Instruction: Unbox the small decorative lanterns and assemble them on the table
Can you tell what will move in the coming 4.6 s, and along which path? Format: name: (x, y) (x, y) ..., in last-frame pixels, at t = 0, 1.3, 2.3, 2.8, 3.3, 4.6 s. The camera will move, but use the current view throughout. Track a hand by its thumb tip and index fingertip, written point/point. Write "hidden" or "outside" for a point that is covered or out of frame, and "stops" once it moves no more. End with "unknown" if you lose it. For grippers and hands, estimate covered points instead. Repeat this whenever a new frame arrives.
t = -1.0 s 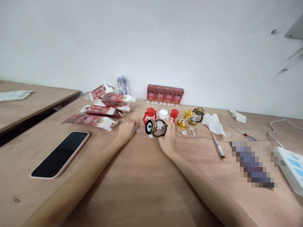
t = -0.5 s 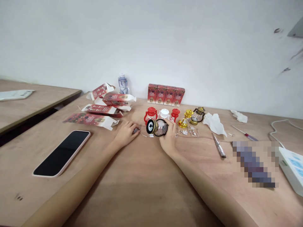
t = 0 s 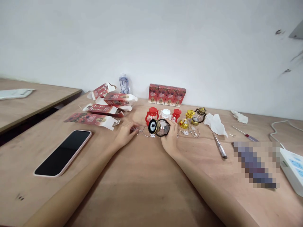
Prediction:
bronze mini lantern: (159, 127) (140, 115) stops
red cardboard lantern box: (153, 93) (153, 93) (152, 95) (150, 92) (141, 131) (129, 119)
left hand: (139, 129)/(139, 127) (138, 133)/(139, 131) (142, 136)/(144, 134) (140, 134)/(137, 120) (126, 133)/(132, 134) (117, 129)/(116, 120)
right hand: (165, 132)/(166, 121) (137, 114)/(143, 108) (151, 97)/(154, 87) (162, 93)/(170, 76) (173, 134)/(169, 127) (190, 122)/(187, 122)

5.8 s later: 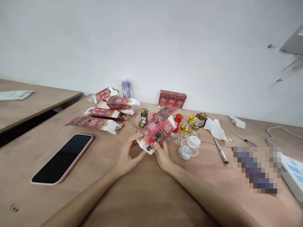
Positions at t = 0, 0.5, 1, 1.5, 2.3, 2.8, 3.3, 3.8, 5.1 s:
red cardboard lantern box: (156, 131) (155, 132) (159, 130) (159, 132) (160, 128) (147, 127) (78, 128) (73, 138) (73, 138)
white mini lantern: (189, 148) (189, 148) (189, 148) (189, 148) (189, 148) (189, 148) (189, 148) (187, 148) (153, 149)
left hand: (145, 152)/(143, 137) (140, 149)/(139, 137) (143, 149)/(147, 137) (145, 150)/(158, 148) (143, 155)/(158, 152) (134, 144)/(146, 136) (98, 136)/(101, 127) (141, 150)/(144, 144) (149, 161)/(153, 151)
right hand: (153, 143)/(154, 137) (152, 144)/(154, 138) (151, 146)/(151, 140) (144, 150)/(146, 142) (157, 141)/(157, 140) (162, 144)/(151, 139) (149, 148)/(146, 145) (184, 150)/(182, 136) (167, 150)/(164, 155)

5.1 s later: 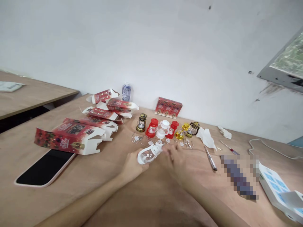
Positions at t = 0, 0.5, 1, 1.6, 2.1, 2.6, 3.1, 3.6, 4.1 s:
white mini lantern: (149, 154) (149, 163) (145, 154) (134, 144) (134, 144) (135, 145) (135, 144) (133, 139) (132, 141)
thin wire lantern handle: hidden (155, 149) (163, 157) (138, 158) stops
left hand: (145, 165)/(148, 155) (150, 171)/(151, 167) (146, 163)/(146, 158) (144, 152)/(139, 146) (142, 151)/(139, 147) (143, 153)/(140, 148) (143, 152)/(140, 147) (143, 146)/(138, 140) (131, 138)/(140, 142)
right hand: (164, 154)/(161, 159) (160, 142)/(162, 149) (172, 146)/(172, 155) (151, 148)/(151, 148) (146, 148)/(147, 139) (146, 138)/(151, 134) (153, 147)/(152, 146) (146, 183)/(141, 166) (140, 152)/(137, 150)

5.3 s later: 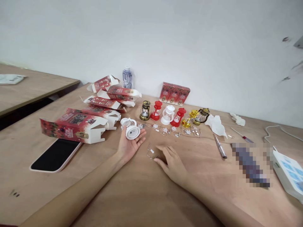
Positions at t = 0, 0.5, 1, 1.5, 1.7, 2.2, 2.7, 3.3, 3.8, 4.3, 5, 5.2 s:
white mini lantern: (130, 129) (127, 127) (129, 127) (129, 127) (129, 127) (129, 127) (128, 126) (126, 125) (126, 126) (126, 125) (121, 118) (122, 119)
left hand: (127, 126)/(138, 128) (124, 124)/(135, 127) (126, 124)/(137, 127) (126, 124)/(137, 127) (126, 124)/(137, 127) (126, 124)/(137, 127) (125, 124)/(135, 127) (125, 123)/(134, 125) (127, 124)/(134, 124) (127, 124)/(134, 125) (124, 117)/(130, 119) (123, 117)/(131, 120)
right hand: (156, 158)/(155, 148) (148, 147)/(145, 138) (151, 145)/(150, 140) (151, 143)/(150, 138) (150, 141)/(150, 139) (156, 136)/(152, 136) (158, 135)/(152, 131) (156, 137)/(155, 136) (157, 137)/(155, 137) (157, 135)/(155, 136) (149, 140)/(146, 139) (146, 141)/(142, 141)

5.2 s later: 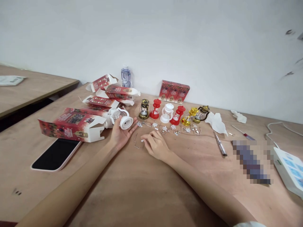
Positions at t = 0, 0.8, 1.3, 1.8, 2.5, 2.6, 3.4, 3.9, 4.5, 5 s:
white mini lantern: (121, 118) (133, 128) (135, 130) (133, 128) (124, 123) (126, 125) (133, 130) stops
left hand: (122, 116)/(130, 119) (134, 124)/(140, 126) (136, 126)/(141, 128) (133, 123)/(142, 126) (123, 118)/(133, 121) (127, 120)/(136, 123) (138, 127)/(142, 129) (137, 128)/(143, 129) (140, 129)/(144, 128) (140, 130)/(146, 128)
right hand: (145, 140)/(141, 140) (139, 135)/(140, 131) (141, 138)/(140, 129) (147, 136)/(145, 135) (141, 137)/(141, 138) (141, 136)/(141, 137) (145, 136)/(142, 134) (146, 135)/(143, 134) (147, 136)/(144, 136) (149, 134)/(145, 134)

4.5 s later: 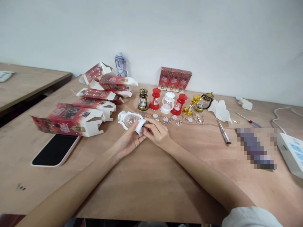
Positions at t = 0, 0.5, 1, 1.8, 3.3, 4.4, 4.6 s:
white mini lantern: (132, 122) (133, 121) (133, 121) (132, 121) (148, 123) stops
left hand: (139, 121)/(144, 119) (139, 122)/(145, 119) (137, 121)/(144, 119) (138, 121)/(143, 120) (151, 136)/(140, 126) (144, 129)/(144, 127) (144, 127)/(145, 126)
right hand: (146, 127)/(144, 127) (149, 125)/(145, 126) (146, 126)/(144, 126) (148, 125)/(145, 126) (156, 115)/(149, 115) (151, 116)/(148, 117) (151, 116)/(149, 117)

